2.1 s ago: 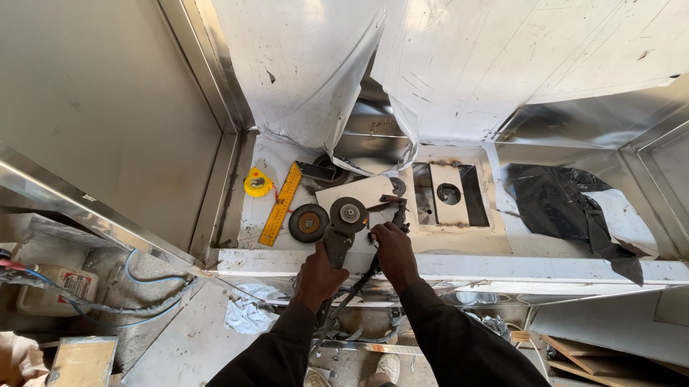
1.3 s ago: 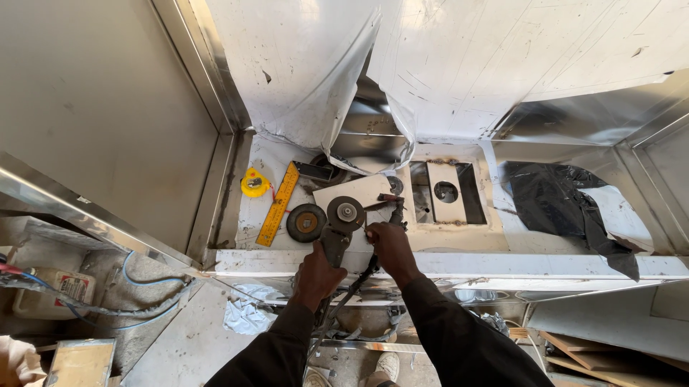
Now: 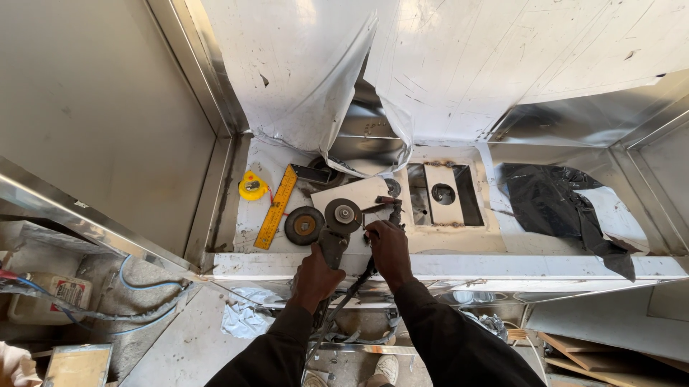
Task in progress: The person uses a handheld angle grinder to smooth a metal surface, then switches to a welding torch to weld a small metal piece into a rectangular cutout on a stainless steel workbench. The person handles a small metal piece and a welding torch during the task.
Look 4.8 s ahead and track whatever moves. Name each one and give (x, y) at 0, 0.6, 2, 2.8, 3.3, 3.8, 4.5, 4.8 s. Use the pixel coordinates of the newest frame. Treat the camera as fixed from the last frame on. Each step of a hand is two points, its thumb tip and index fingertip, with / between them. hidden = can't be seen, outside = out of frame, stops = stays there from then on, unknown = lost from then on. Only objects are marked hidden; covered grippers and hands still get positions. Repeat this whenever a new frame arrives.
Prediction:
thin tungsten electrode rod: (364, 228) (364, 229) (364, 229) (362, 227) (362, 227) (381, 226) (364, 230) (363, 229)
right hand: (370, 230)/(366, 230) (369, 230)/(367, 233) (370, 235)/(370, 236) (371, 236)/(367, 240) (374, 240)/(366, 239) (377, 229)/(386, 220) (372, 238)/(370, 234) (371, 235)/(368, 233)

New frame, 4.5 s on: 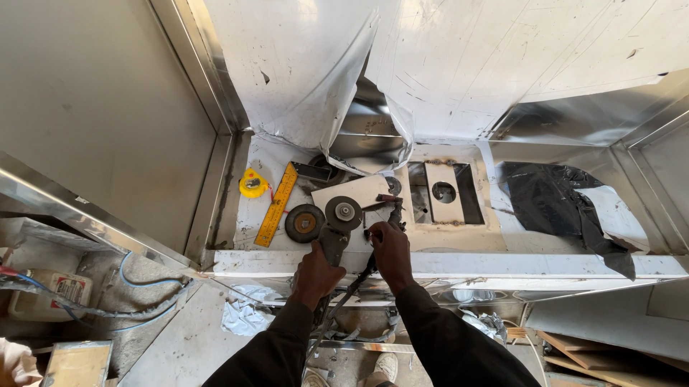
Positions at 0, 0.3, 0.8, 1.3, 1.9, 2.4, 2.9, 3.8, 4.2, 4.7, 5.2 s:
right hand: (372, 236)/(370, 232) (371, 233)/(368, 231) (369, 233)/(367, 232) (371, 234)/(366, 234) (366, 237)/(365, 234) (368, 235)/(366, 237) (367, 237)/(364, 241) (370, 239)/(378, 233) (368, 239)/(367, 237) (367, 236)/(362, 238) (363, 239)/(358, 239)

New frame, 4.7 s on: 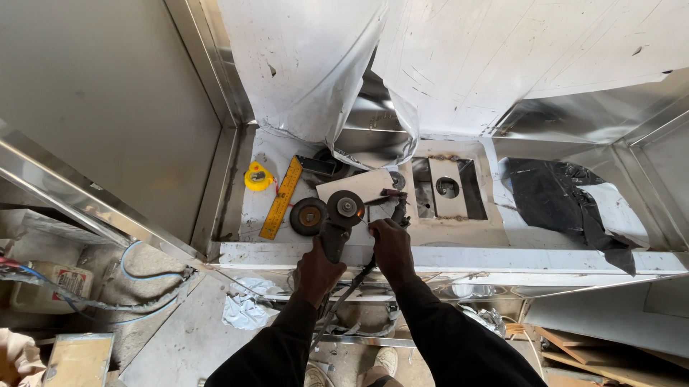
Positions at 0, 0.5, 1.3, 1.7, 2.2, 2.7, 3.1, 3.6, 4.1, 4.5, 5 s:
thin tungsten electrode rod: (365, 220) (364, 223) (363, 223) (361, 227) (381, 226) (364, 228) (364, 225) (367, 222) (364, 223) (364, 223) (371, 230)
right hand: (373, 228)/(368, 231) (369, 232)/(364, 231) (368, 230)/(369, 226) (366, 234)/(362, 231) (375, 228)/(382, 220) (370, 233)/(367, 234) (366, 232)/(366, 232) (371, 230)/(374, 229) (369, 229)/(369, 233) (371, 232)/(368, 235) (373, 234)/(380, 223)

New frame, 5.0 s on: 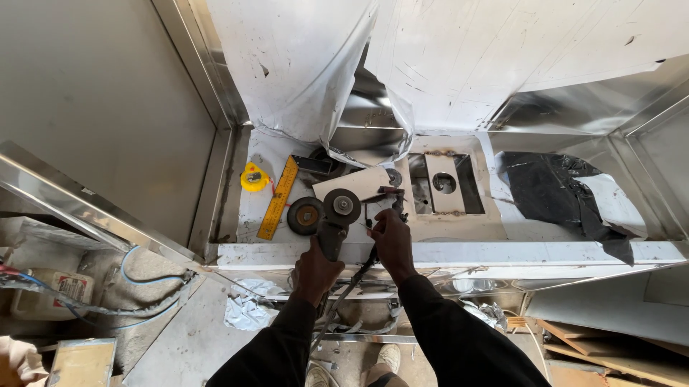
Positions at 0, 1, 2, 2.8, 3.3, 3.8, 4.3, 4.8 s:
right hand: (370, 231)/(376, 221) (370, 231)/(368, 231) (363, 229)/(365, 232) (368, 233)/(361, 235) (366, 229)/(370, 226) (365, 228)/(366, 230) stops

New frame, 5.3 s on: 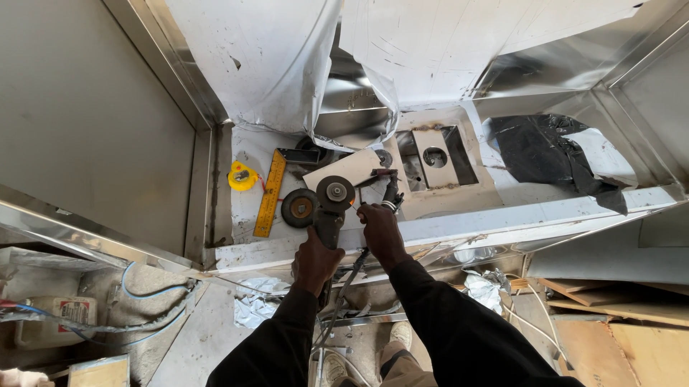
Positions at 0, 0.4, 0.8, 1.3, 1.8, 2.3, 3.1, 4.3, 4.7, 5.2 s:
thin tungsten electrode rod: (355, 210) (368, 212) (379, 214) (376, 214) (362, 208) (358, 208) (362, 207) (357, 204) (356, 204) (361, 201)
right hand: (364, 214)/(358, 216) (368, 212)/(368, 207) (372, 214)/(385, 204) (369, 214)/(377, 212) (364, 212)/(370, 211) (362, 211)/(365, 211) (367, 212)/(371, 201) (361, 212)/(365, 211) (362, 213)/(360, 212) (369, 211)/(367, 200)

